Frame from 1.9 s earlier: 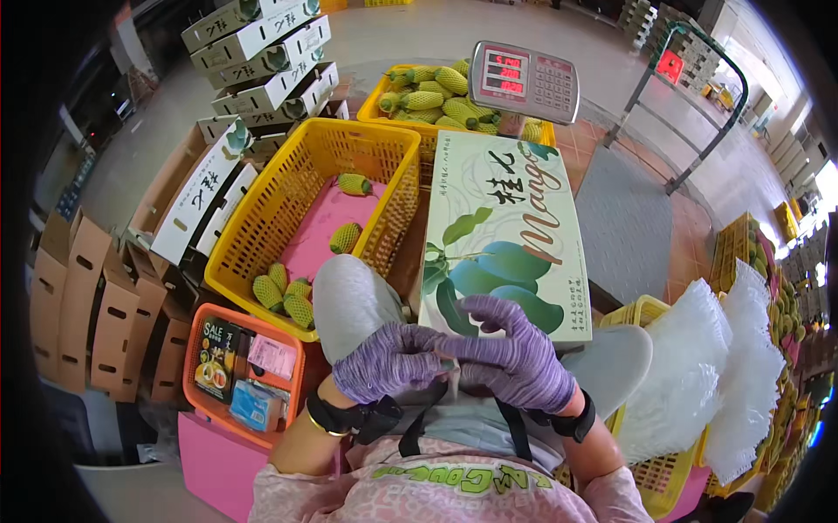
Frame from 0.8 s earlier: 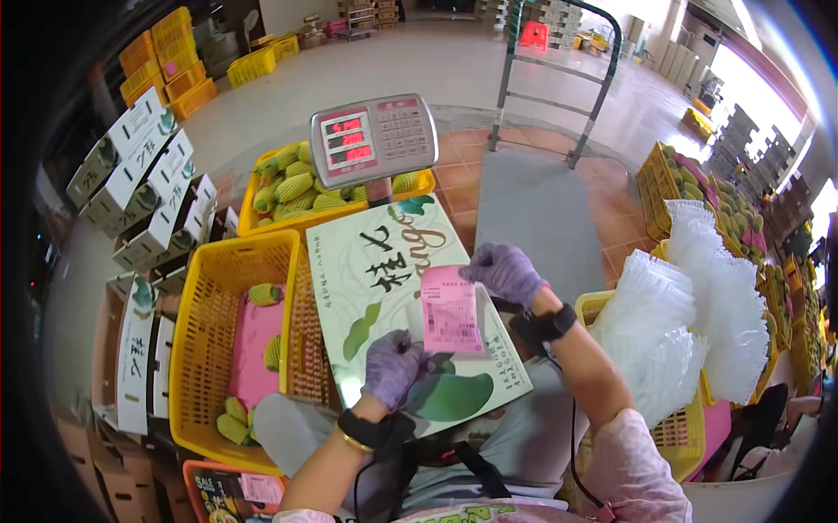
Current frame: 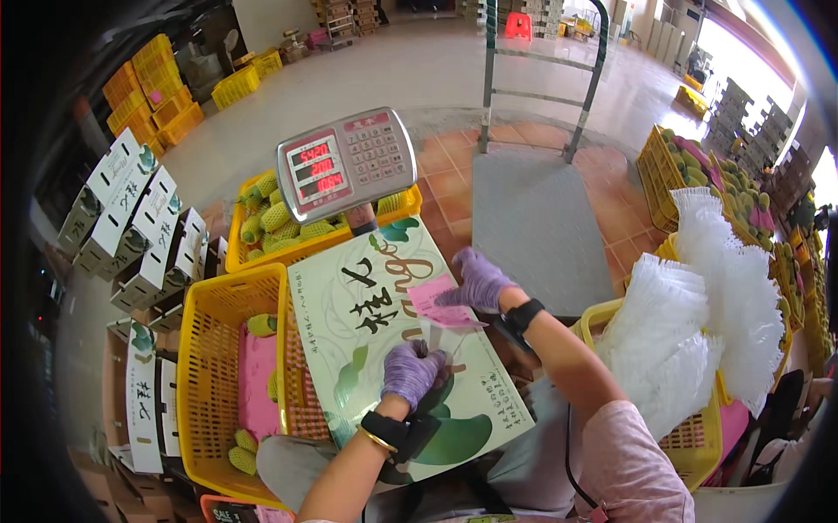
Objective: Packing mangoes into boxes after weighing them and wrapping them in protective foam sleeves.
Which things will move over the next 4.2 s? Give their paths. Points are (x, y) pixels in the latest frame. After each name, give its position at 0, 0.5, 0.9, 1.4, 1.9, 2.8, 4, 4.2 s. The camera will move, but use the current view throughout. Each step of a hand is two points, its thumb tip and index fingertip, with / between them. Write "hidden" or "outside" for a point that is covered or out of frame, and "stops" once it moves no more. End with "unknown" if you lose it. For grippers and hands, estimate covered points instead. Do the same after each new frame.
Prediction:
pink shipping label: (443, 305) (447, 320) (445, 317) (445, 317) (445, 317) (445, 317) (473, 361) (511, 318)
white label backing paper: (443, 340) (456, 375) (443, 480) (567, 520) hidden hidden hidden hidden
closed printed mango box: (403, 343) (403, 343) (403, 343) (403, 343) (403, 343) (403, 343) (436, 314) (470, 269)
left hand: (442, 354)/(440, 362) (462, 405)/(458, 410) (432, 491)/(431, 480) outside/(562, 521) outside (385, 487)/(394, 469) (326, 373)/(341, 366) (327, 321)/(344, 318)
right hand: (439, 298)/(454, 267) (412, 298)/(403, 250) (494, 433)/(463, 417) (586, 506)/(577, 474) (665, 500)/(649, 504) (542, 319)/(543, 303) (526, 268)/(508, 274) (566, 250)/(546, 256)

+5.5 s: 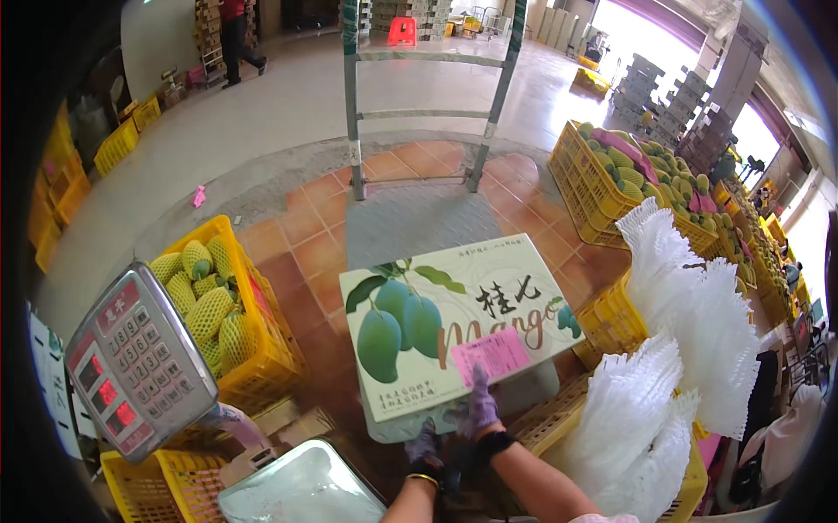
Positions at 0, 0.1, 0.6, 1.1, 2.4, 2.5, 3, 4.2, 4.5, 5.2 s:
pink shipping label: (490, 357) (492, 362) (470, 312) (446, 248) stops
closed printed mango box: (458, 324) (461, 327) (446, 281) (419, 235) stops
white foam net sheet: hidden hidden hidden hidden hidden hidden hidden (671, 512) (634, 465) outside
left hand: (430, 424)/(426, 424) (426, 428)/(425, 429) (442, 434)/(425, 431) (474, 461)/(469, 447) unknown
right hand: (482, 364)/(459, 370) (477, 374)/(457, 380) (455, 316)/(441, 319) (430, 413)/(444, 386) unknown

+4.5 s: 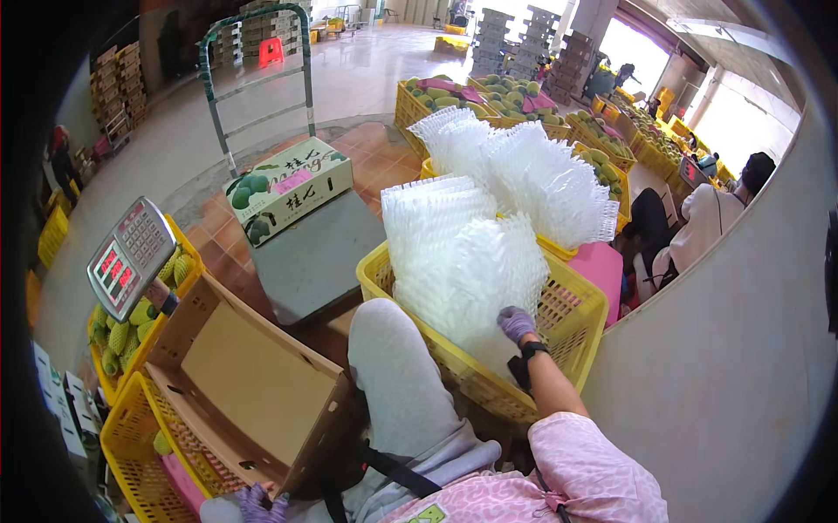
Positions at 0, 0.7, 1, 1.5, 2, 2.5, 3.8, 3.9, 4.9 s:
white foam net sheet: (491, 288) (545, 301) (307, 324) (229, 371) (247, 374) (257, 376) (237, 404) stops
left hand: (284, 499)/(263, 487) (275, 498)/(239, 467) (281, 404)/(228, 352) (218, 407)/(205, 398) (245, 407)/(232, 402) (228, 370)/(208, 363) outside outside unknown
right hand: (503, 316)/(504, 314) (560, 256)/(550, 254) (262, 317)/(264, 315) (293, 396)/(270, 373) (292, 397)/(282, 382) (251, 351)/(243, 330) (276, 372)/(272, 360) (275, 370)/(272, 358) (296, 429)/(276, 418)

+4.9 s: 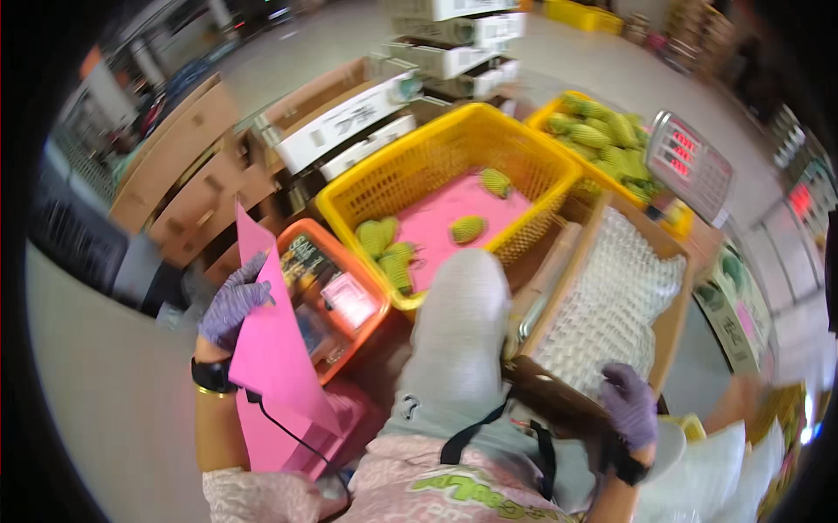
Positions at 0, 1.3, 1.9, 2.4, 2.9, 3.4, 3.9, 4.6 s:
pink foam sheet: (272, 333) (614, 309) (611, 309) (601, 319) (620, 292) stops
mango in yellow foam sleeve: (466, 229) (466, 229) (466, 229) (466, 229) (468, 227) (465, 220) (579, 244) (629, 361)
left hand: (262, 289)/(269, 259) (567, 308)/(565, 306) (600, 288)/(602, 282) (658, 241)/(648, 228) (465, 221)/(456, 200) (466, 210)/(454, 210) (578, 238)/(590, 222) (565, 383)/(567, 372)
right hand: (604, 390)/(611, 366) (631, 354)/(630, 356) (620, 309)/(630, 295) (616, 294)/(626, 286) (575, 328)/(592, 315) (576, 329)/(590, 317) (613, 277)/(614, 216) (627, 380)/(641, 348)

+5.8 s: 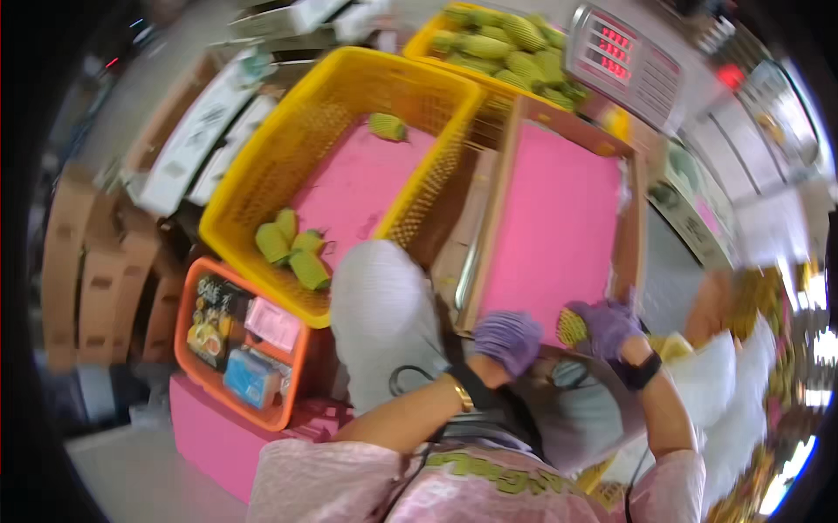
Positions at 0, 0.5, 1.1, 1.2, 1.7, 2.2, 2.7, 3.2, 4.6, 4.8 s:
mango in yellow foam sleeve: (574, 327) (590, 331) stops
mango in yellow foam sleeve: (309, 269) (309, 269) (308, 235) (306, 206) (557, 228) (535, 310) (553, 329) (558, 320) stops
mango in yellow foam sleeve: (308, 243) (308, 243) (308, 243) (308, 243) (308, 243) (308, 243) (308, 243) (305, 236) (550, 283) (559, 292)
left hand: (534, 342)/(526, 337) (305, 171)/(299, 181) (321, 234)/(289, 235) (318, 196)/(295, 198) (498, 237)/(509, 247) (517, 352)/(504, 324) (535, 343)/(526, 315) (324, 229)/(305, 216) (556, 261)/(521, 221) (550, 267)/(523, 229)
right hand: (574, 344)/(575, 304) (620, 328)/(641, 293) (612, 312)/(627, 281) (582, 298)/(601, 257) (546, 288)/(581, 196) (538, 327)/(540, 287) (539, 339)/(549, 296) (629, 327)/(639, 306) (547, 309)/(564, 239) (557, 309)/(577, 245)

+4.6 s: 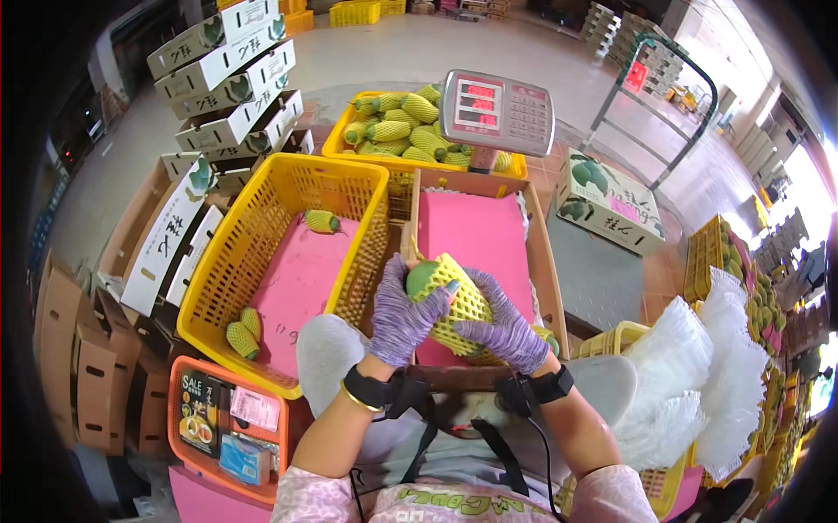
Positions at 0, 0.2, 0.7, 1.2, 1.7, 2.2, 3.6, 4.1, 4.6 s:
mango in yellow foam sleeve: (449, 303) (465, 311) (437, 332) (431, 342) (441, 339) stops
mango in yellow foam sleeve: (242, 339) (242, 339) (242, 339) (242, 339) (242, 339) (242, 339) (237, 334) (288, 246) (519, 280)
left hand: (454, 288)/(424, 268) (459, 297)/(433, 275) (418, 338)/(391, 311) (411, 340)/(392, 312) (427, 345)/(400, 310) (488, 374)/(500, 334) (246, 336)/(232, 339) (287, 249)/(262, 230) (505, 337)/(480, 287)
right hand: (455, 324)/(460, 271) (467, 324)/(474, 273) (439, 343)/(439, 315) (430, 356)/(428, 327) (487, 327)/(487, 291) (525, 357)/(521, 323) (614, 321)/(620, 308) (514, 303)/(513, 275) (516, 300)/(515, 254)

